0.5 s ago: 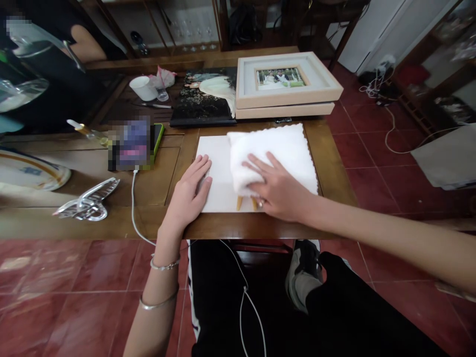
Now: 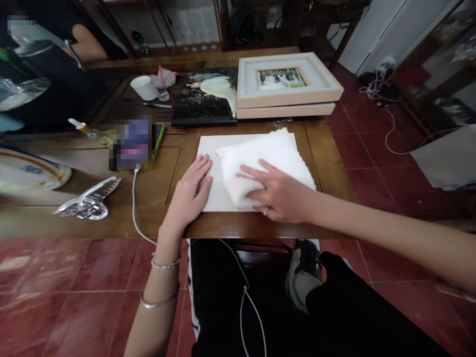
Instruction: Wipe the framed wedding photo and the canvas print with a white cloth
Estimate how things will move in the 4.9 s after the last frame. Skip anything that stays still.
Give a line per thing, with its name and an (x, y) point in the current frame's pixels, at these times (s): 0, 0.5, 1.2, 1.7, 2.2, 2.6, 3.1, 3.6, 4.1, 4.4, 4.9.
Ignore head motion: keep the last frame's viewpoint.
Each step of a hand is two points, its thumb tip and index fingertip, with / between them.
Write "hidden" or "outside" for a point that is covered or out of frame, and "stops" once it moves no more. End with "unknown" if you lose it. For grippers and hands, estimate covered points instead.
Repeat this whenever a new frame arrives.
white cloth: (264, 167) (269, 124) (256, 176) (258, 126) (254, 190) (252, 154) (250, 135) (239, 193) (250, 141) (229, 130) (270, 127)
left hand: (214, 178)/(216, 161) (215, 177)/(217, 161) (213, 178)/(217, 162) (215, 177)/(216, 161) (211, 178)/(216, 161) (213, 178)/(216, 161) (209, 174)/(211, 156) (191, 173)/(205, 154) (209, 174)/(214, 162) stops
right hand: (256, 203)/(245, 198) (248, 145)/(246, 148) (246, 217)/(239, 212) (240, 147)/(234, 149) (223, 226)/(228, 213) (236, 188)/(228, 178) (230, 162)/(225, 156) (240, 235)/(231, 231) (236, 171)/(232, 167) (214, 157)/(214, 156) (258, 147)/(258, 150)

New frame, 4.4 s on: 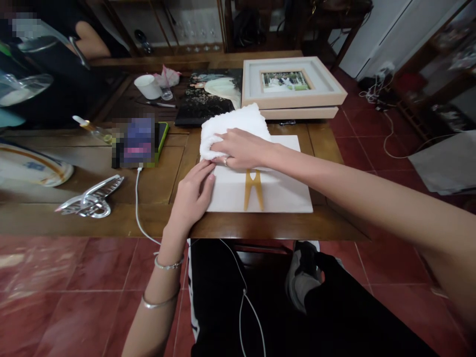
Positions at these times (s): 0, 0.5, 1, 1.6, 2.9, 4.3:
white cloth: (234, 131) (274, 129) (305, 161) (300, 178) (305, 199) (295, 152)
right hand: (218, 157)/(217, 157) (262, 148)/(262, 151) (298, 191)/(290, 193) (292, 213)/(289, 213) (290, 239)/(301, 254) (282, 183)/(275, 184)

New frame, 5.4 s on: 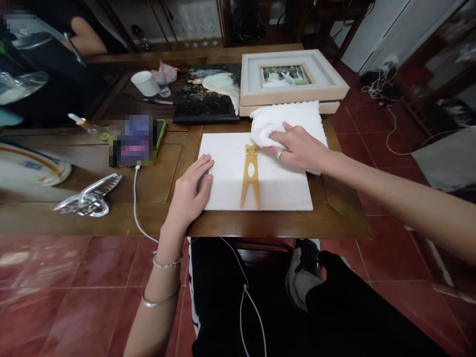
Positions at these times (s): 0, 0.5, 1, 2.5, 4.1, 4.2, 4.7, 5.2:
white cloth: (287, 125) (280, 192) (271, 140) (262, 128) (248, 121) (248, 121) (253, 172) (255, 162)
right hand: (267, 147)/(265, 152) (267, 234)/(262, 235) (259, 166)/(254, 169) (242, 150)/(243, 153) (234, 145)/(234, 149) (233, 145)/(234, 148) (234, 213)/(230, 205) (237, 199)/(230, 193)

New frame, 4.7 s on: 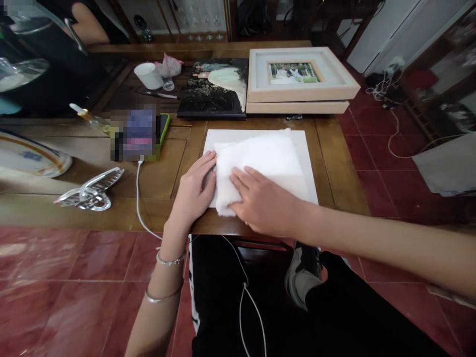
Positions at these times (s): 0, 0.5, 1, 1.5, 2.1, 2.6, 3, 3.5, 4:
white cloth: (259, 171) (261, 160) (256, 122) (243, 170) (261, 150) (281, 120) (302, 145) (302, 173) (303, 126)
left hand: (216, 173)/(221, 159) (215, 173)/(222, 158) (219, 172)/(223, 158) (203, 166)/(211, 148) (212, 167)/(214, 152) (216, 170)/(220, 159) stops
right hand: (238, 211)/(234, 204) (242, 197)/(235, 191) (235, 145)/(235, 145) (230, 212)/(223, 205) (264, 181)/(257, 185) (266, 143)/(269, 148) (291, 174)/(284, 177) (298, 211)/(290, 210) (289, 149)/(286, 151)

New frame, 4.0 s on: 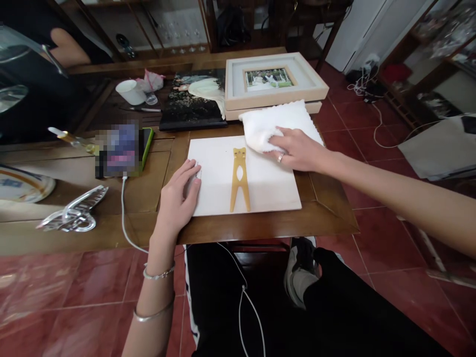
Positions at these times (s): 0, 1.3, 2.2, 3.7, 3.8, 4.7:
white cloth: (280, 128) (272, 135) (264, 134) (242, 194) (242, 202) (217, 170)
right hand: (269, 151)/(268, 153) (255, 156)/(254, 159) (244, 154)/(244, 156) (212, 233)/(218, 218) (211, 240)/(219, 225) (202, 211)/(193, 204)

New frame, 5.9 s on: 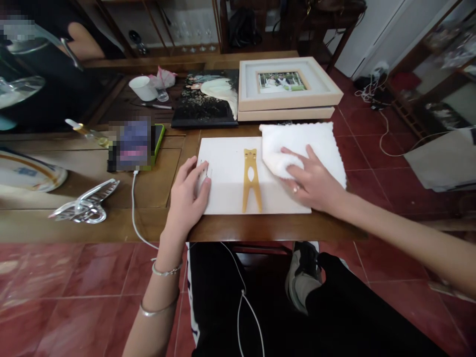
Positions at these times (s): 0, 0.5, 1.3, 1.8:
white cloth: (302, 154) (301, 173) (271, 189) (412, 192)
white-backed wedding photo print with yellow stand: (252, 176) (252, 176) (238, 207) (341, 84)
left hand: (209, 179)/(209, 164) (193, 168)/(189, 159) (122, 214)/(134, 182) (231, 210)/(229, 190)
right hand: (286, 177)/(280, 180) (292, 207)/(285, 212) (260, 234)/(238, 210) (378, 87)/(372, 83)

